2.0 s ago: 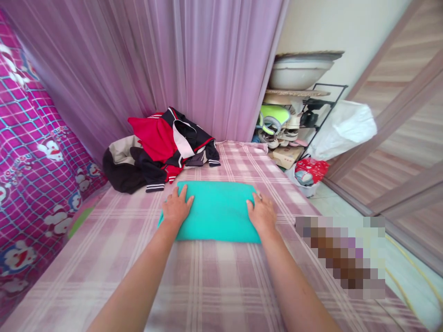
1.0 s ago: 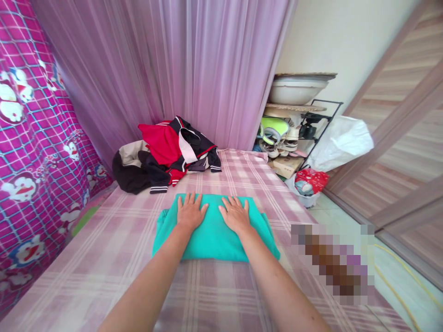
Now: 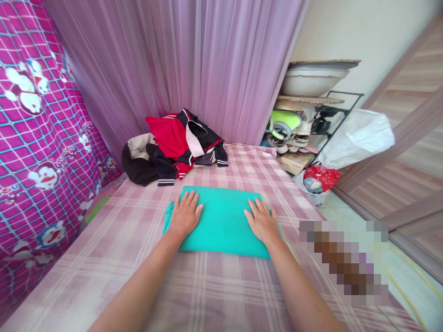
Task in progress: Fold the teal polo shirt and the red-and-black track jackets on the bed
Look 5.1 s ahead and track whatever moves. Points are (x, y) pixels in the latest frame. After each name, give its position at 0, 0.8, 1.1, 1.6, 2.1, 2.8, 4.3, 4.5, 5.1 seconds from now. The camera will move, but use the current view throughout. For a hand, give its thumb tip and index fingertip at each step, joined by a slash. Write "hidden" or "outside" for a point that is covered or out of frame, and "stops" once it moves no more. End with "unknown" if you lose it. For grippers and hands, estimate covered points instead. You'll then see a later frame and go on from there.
left hand: (202, 204)/(198, 194) (207, 209)/(204, 196) (213, 213)/(209, 201) (206, 217)/(203, 203) (192, 225)/(188, 209) (192, 225)/(189, 210) (174, 218)/(166, 208) (175, 221)/(164, 217) (177, 212)/(175, 205)
right hand: (246, 211)/(248, 201) (217, 220)/(218, 207) (238, 215)/(237, 203) (249, 222)/(249, 210) (245, 215)/(247, 205) (231, 199)/(234, 190) (271, 227)/(277, 226) (269, 229)/(274, 235) (264, 220)/(264, 214)

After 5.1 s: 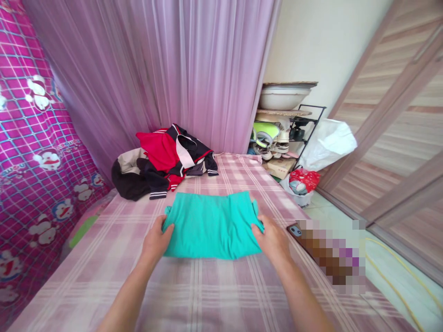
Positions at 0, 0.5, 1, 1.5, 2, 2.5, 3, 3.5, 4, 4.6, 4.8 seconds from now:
teal polo shirt: (212, 226) (231, 175) (242, 172) (247, 174) stops
red-and-black track jacket: (172, 150) (172, 150) (172, 150) (172, 150) (172, 150) (172, 150) (172, 150) (172, 150) (172, 150) (187, 178) (186, 178)
left hand: (171, 224)/(168, 218) (209, 169)/(208, 163) (209, 189)/(208, 182) (195, 193)/(194, 190) (194, 192)/(193, 189) (190, 191)/(188, 189) (192, 191)/(191, 191) (170, 169)/(166, 164) (167, 165)/(167, 164) (200, 215)/(201, 218) (201, 201)/(199, 203)
right hand: (254, 223)/(254, 219) (259, 169)/(260, 165) (256, 178)/(259, 171) (225, 188)/(222, 181) (223, 198)/(224, 189) (230, 197)/(229, 193) (241, 194)/(240, 193) stops

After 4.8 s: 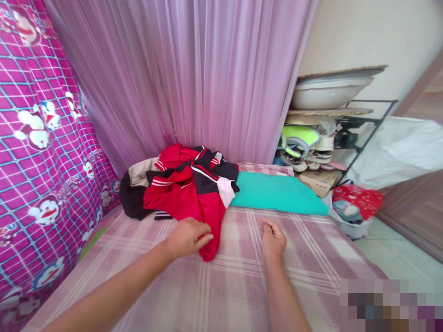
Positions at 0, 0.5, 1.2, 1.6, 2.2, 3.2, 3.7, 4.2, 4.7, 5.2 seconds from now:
red-and-black track jacket: (195, 200) (197, 197) (197, 206) (195, 205) (190, 217) (200, 249) (205, 253) (198, 257) (199, 259) (198, 264)
left hand: (211, 234)/(210, 235) (202, 186)/(196, 177) (219, 272)/(221, 272) (187, 219)/(188, 213) (177, 244)/(173, 253) (192, 292)/(189, 293) (155, 238)/(148, 226) (121, 266)/(115, 268) (143, 236)/(137, 237) (143, 251)/(142, 246)
right hand: (264, 223)/(261, 221) (264, 223)/(260, 220) (265, 223)/(262, 220) (264, 223)/(260, 220) (247, 222)/(246, 218) (296, 258)/(293, 254) (318, 267)/(315, 260) (313, 269)/(307, 258) (263, 265)/(261, 259) (305, 265)/(294, 254)

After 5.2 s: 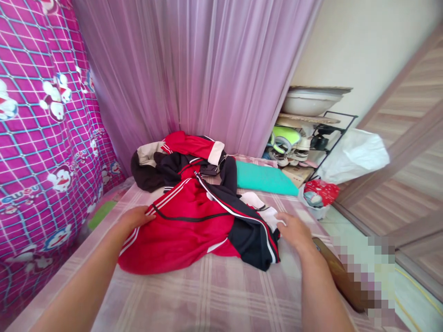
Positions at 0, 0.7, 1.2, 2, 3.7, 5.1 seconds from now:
red-and-black track jacket: (203, 222) (203, 223) (199, 199) (197, 204) (205, 218) (207, 212)
left hand: (156, 214)/(153, 212) (184, 185)/(182, 186) (153, 148)/(149, 146) (188, 213)/(192, 198) (217, 268)/(220, 241) (171, 163)/(167, 159)
right hand: (278, 221)/(272, 217) (233, 180)/(232, 181) (252, 147)/(254, 142) (239, 216)/(237, 219) (291, 249)/(279, 236) (253, 167)/(257, 162)

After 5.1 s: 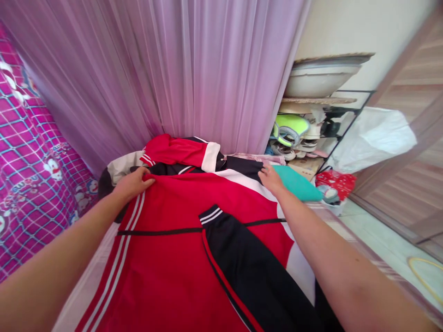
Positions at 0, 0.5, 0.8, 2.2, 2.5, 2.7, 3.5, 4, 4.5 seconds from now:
red-and-black track jacket: (208, 242) (206, 258) (209, 259) (226, 253) (228, 252) (228, 254) (220, 257) (213, 252) (211, 263)
left hand: (152, 181)/(147, 176) (131, 227)/(132, 223) (121, 250)/(130, 241) (123, 248)/(121, 253) (147, 252)/(137, 244) (138, 269)/(133, 259) (116, 283)/(114, 294) (111, 294)/(116, 278) (107, 285)/(113, 272)
right hand: (259, 171)/(262, 163) (249, 255)/(243, 233) (275, 266)/(262, 263) (312, 227)/(319, 228) (309, 220)/(308, 215) (292, 212)/(292, 208) (153, 201)/(156, 198) (153, 204)/(152, 189) (253, 215)/(250, 217)

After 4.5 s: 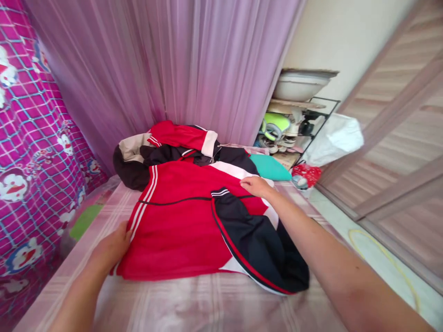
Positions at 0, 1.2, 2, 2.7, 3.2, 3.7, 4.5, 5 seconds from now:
red-and-black track jacket: (209, 216) (213, 213) (218, 216) (223, 209) (215, 198) (210, 197) (218, 207) (219, 207)
left hand: (131, 229)/(132, 224) (174, 251)/(171, 248) (150, 270)/(151, 266) (151, 248)/(151, 249) (156, 204)/(152, 199) unknown
right hand: (241, 184)/(239, 187) (271, 226)/(274, 232) (275, 222)/(268, 216) (310, 166)/(305, 168) (279, 132)/(276, 134) (275, 215)/(275, 210) (301, 223)/(297, 223) (253, 211)/(246, 207)

